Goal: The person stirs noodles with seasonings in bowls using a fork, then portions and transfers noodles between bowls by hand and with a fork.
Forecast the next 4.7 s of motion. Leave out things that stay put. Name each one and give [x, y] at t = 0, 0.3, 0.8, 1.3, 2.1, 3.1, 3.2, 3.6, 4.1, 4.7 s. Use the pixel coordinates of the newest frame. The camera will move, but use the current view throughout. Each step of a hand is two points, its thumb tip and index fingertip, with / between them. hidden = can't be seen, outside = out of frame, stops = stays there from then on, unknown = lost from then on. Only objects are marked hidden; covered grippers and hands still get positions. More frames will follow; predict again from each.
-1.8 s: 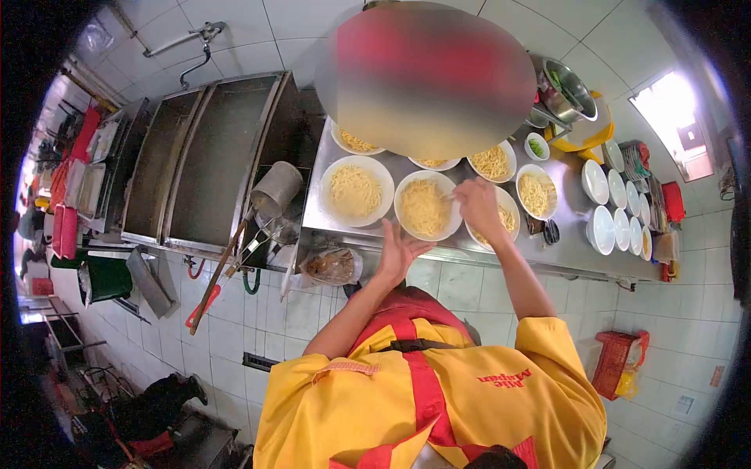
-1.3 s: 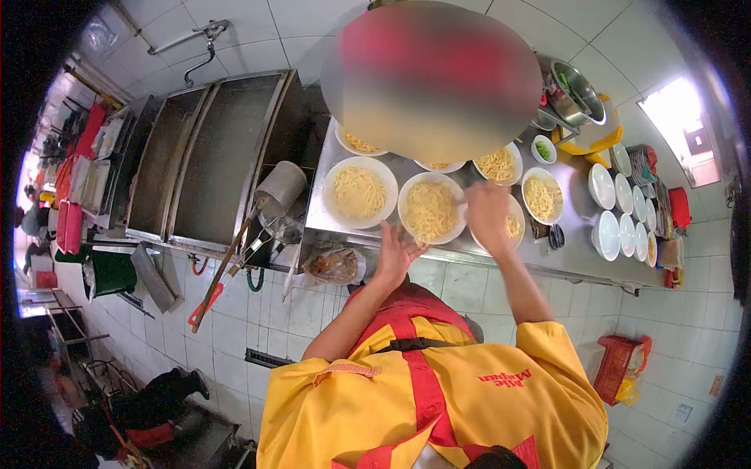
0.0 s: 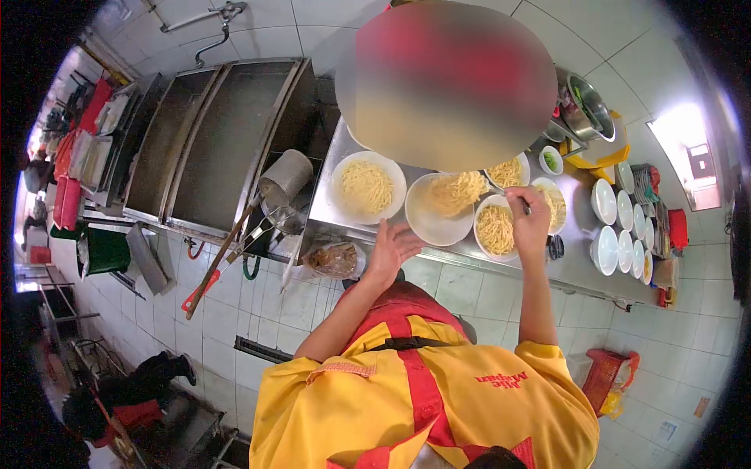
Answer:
metal fork: [498, 188] [502, 195] [449, 189] [399, 186] [397, 166] [391, 183] [391, 184] [383, 168] [397, 184] [386, 180]
portion of yellow noodles: [455, 191] [438, 212] stops
left hand: [382, 218]/[411, 225] [374, 226]/[400, 233] [328, 226]/[344, 221] [311, 200]/[336, 191] [304, 203]/[335, 196] [295, 216]/[326, 209] [297, 215]/[329, 208] [297, 218]/[328, 210] [287, 227]/[318, 219] [285, 229]/[318, 220]
right hand: [505, 198]/[504, 197] [515, 217]/[510, 207] [495, 200]/[492, 196] [408, 180]/[409, 178] [404, 166]/[406, 164] [408, 173]/[409, 171] [405, 177]/[406, 174] [403, 162]/[403, 159] [405, 178]/[406, 175] [397, 176]/[398, 173]

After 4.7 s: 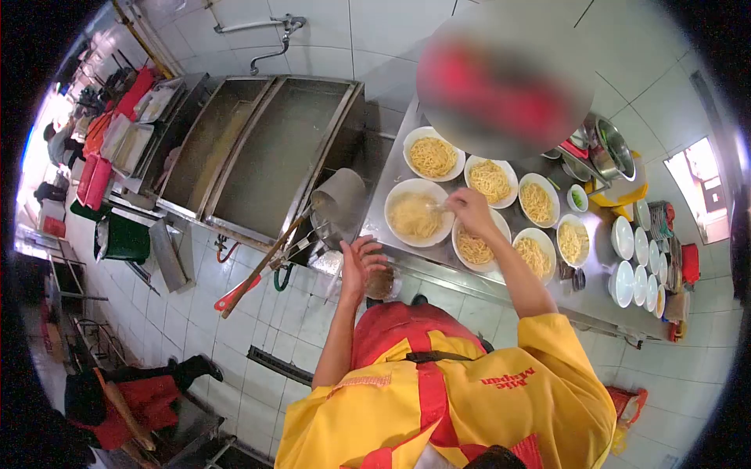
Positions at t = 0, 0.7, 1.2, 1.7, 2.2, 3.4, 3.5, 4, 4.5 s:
metal fork: [439, 206] [440, 208] [456, 183] [465, 190] [449, 212] [438, 211] [437, 211] [441, 207] [445, 204]
left hand: [342, 242]/[371, 237] [339, 248]/[369, 244] [344, 292]/[360, 307] [350, 346]/[353, 354] [333, 323]/[343, 328] [342, 299]/[350, 305] [344, 293]/[351, 299] [366, 282]/[363, 304] [392, 246]/[398, 266]
right hand: [450, 204]/[450, 202] [451, 205]/[449, 204] [475, 195]/[469, 190] [470, 194]/[469, 193] [461, 203]/[459, 201] [458, 207]/[456, 204] [451, 206]/[449, 205] [464, 203]/[464, 202] [510, 87]/[510, 88]

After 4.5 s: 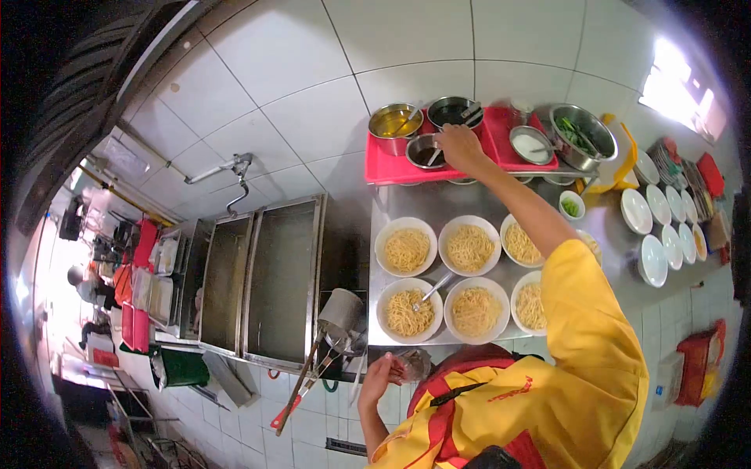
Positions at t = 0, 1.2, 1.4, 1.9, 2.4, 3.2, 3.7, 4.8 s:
metal fork: [433, 291] [433, 291] [433, 291] [433, 291] [433, 291] [433, 291] [433, 291] [421, 322]
left hand: [388, 355]/[402, 367] [374, 369]/[389, 376] [380, 364]/[393, 371] [385, 365]/[398, 373] [392, 361]/[404, 370] [366, 375]/[382, 381] [373, 387]/[387, 390] [369, 335]/[381, 320]
right hand: [442, 147]/[443, 147] [490, 215]/[490, 212] [454, 150]/[456, 149] [557, 246]/[556, 245] [534, 239]/[534, 236] [471, 321]/[470, 318] [433, 148]/[439, 142] [429, 315]/[444, 307]

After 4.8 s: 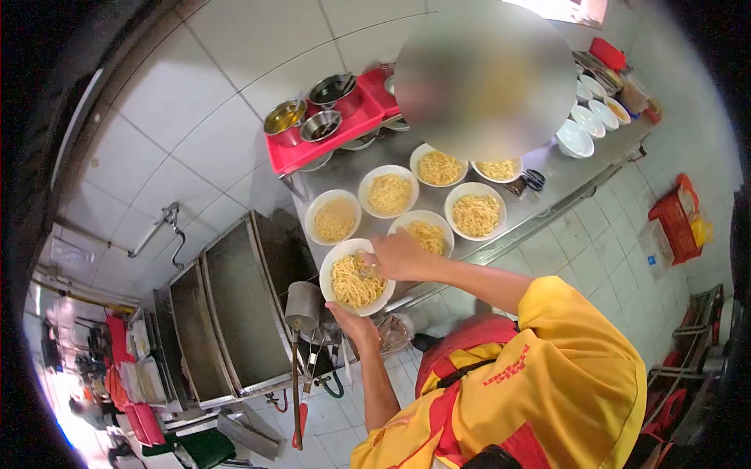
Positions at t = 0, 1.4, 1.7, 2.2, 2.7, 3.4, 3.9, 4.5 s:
metal fork: [368, 269] [624, 158] [616, 125] [598, 101] [589, 73] [581, 89] [570, 92] [564, 55]
white mixing bowl: [357, 278] [608, 158] [591, 133] [577, 115] [565, 105] [559, 105] [556, 105] [542, 88]
portion of yellow noodles: [357, 281] [611, 154] [599, 120] [588, 101] [580, 78] [573, 93] [564, 94] [559, 59]
left hand: [328, 302]/[336, 287] [592, 141]/[587, 142] [571, 120]/[569, 123] [560, 110]/[555, 111] [555, 102]/[547, 105] [551, 102]/[543, 106] [546, 105]/[538, 108] [529, 78]/[518, 86]
right hand: [371, 256]/[383, 246] [633, 163]/[631, 159] [627, 134]/[624, 126] [610, 104]/[605, 99] [596, 72]/[594, 71] [589, 92]/[586, 90] [577, 93]/[574, 91] [571, 55]/[568, 54]

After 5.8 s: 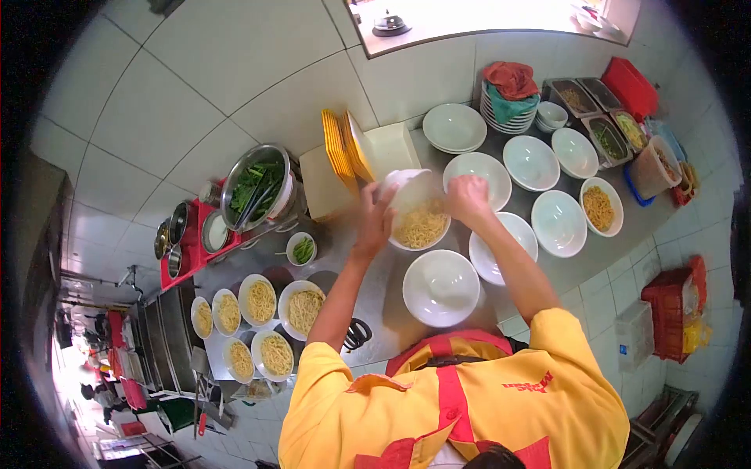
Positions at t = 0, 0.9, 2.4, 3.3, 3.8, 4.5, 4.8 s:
metal fork: hidden [425, 194] [184, 305] [208, 308] [258, 307] [466, 283] [465, 283]
white mixing bowl: [406, 197] [325, 264] [213, 360] stops
white mixing bowl: [202, 317] [202, 317] [202, 317] [201, 322] [370, 276] [412, 281] [419, 281]
portion of yellow noodles: [204, 318] [204, 318] [190, 322] [197, 323] [352, 299] [408, 305] [417, 292]
left hand: [397, 209]/[395, 186] [299, 299]/[287, 280] [188, 369]/[193, 368] [174, 333]/[187, 322] [316, 299]/[332, 281] [363, 298]/[376, 279] [377, 293]/[382, 276]
right hand: [453, 198]/[453, 196] [434, 195]/[439, 193] [187, 306]/[187, 305] [209, 308]/[215, 302] [379, 294]/[374, 291] [500, 302]/[493, 301] [464, 288]/[460, 288]

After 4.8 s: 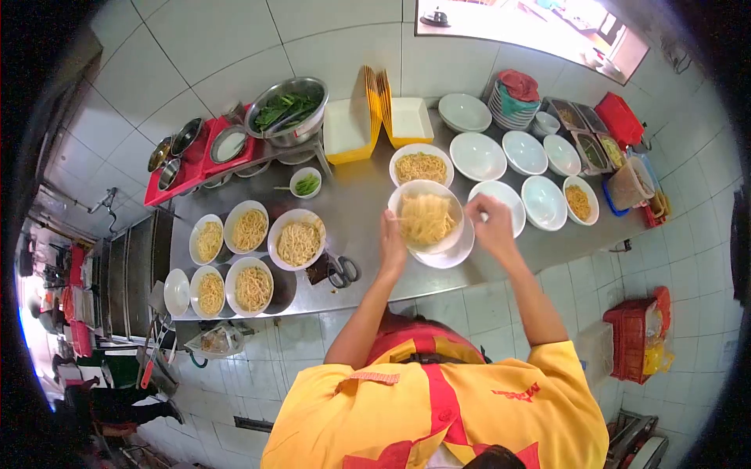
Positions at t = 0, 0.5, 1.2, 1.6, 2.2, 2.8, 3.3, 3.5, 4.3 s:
metal fork: [478, 202] [468, 217] [462, 222] [459, 225] [462, 218] [208, 232] [209, 226] [210, 224] [213, 213]
white mixing bowl: [425, 217] [437, 220] [438, 214] [410, 210] [174, 256] [182, 243] stops
white mixing bowl: [207, 239] [207, 239] [207, 239] [207, 239] [207, 239] [207, 239] [207, 239] [189, 242] [182, 228]
portion of yellow noodles: [426, 219] [439, 232] [450, 242] [440, 238] [434, 233] stops
portion of yellow noodles: [209, 240] [209, 240] [209, 240] [209, 240] [202, 242] [196, 244] [182, 244] [190, 243] [195, 227]
left hand: [392, 210]/[392, 205] [423, 216]/[423, 194] [435, 223]/[441, 199] [388, 224]/[386, 200] [148, 265]/[159, 256] [164, 239]/[171, 241] [175, 251]/[179, 251] [182, 246]/[190, 247] [171, 232]/[186, 226]
right hand: [473, 213]/[470, 212] [486, 223]/[484, 222] [483, 223]/[485, 220] [471, 230]/[473, 229] [471, 208]/[470, 202] [212, 230]/[211, 228] [204, 208]/[205, 206] [205, 229]/[206, 226] [214, 213]/[222, 210]

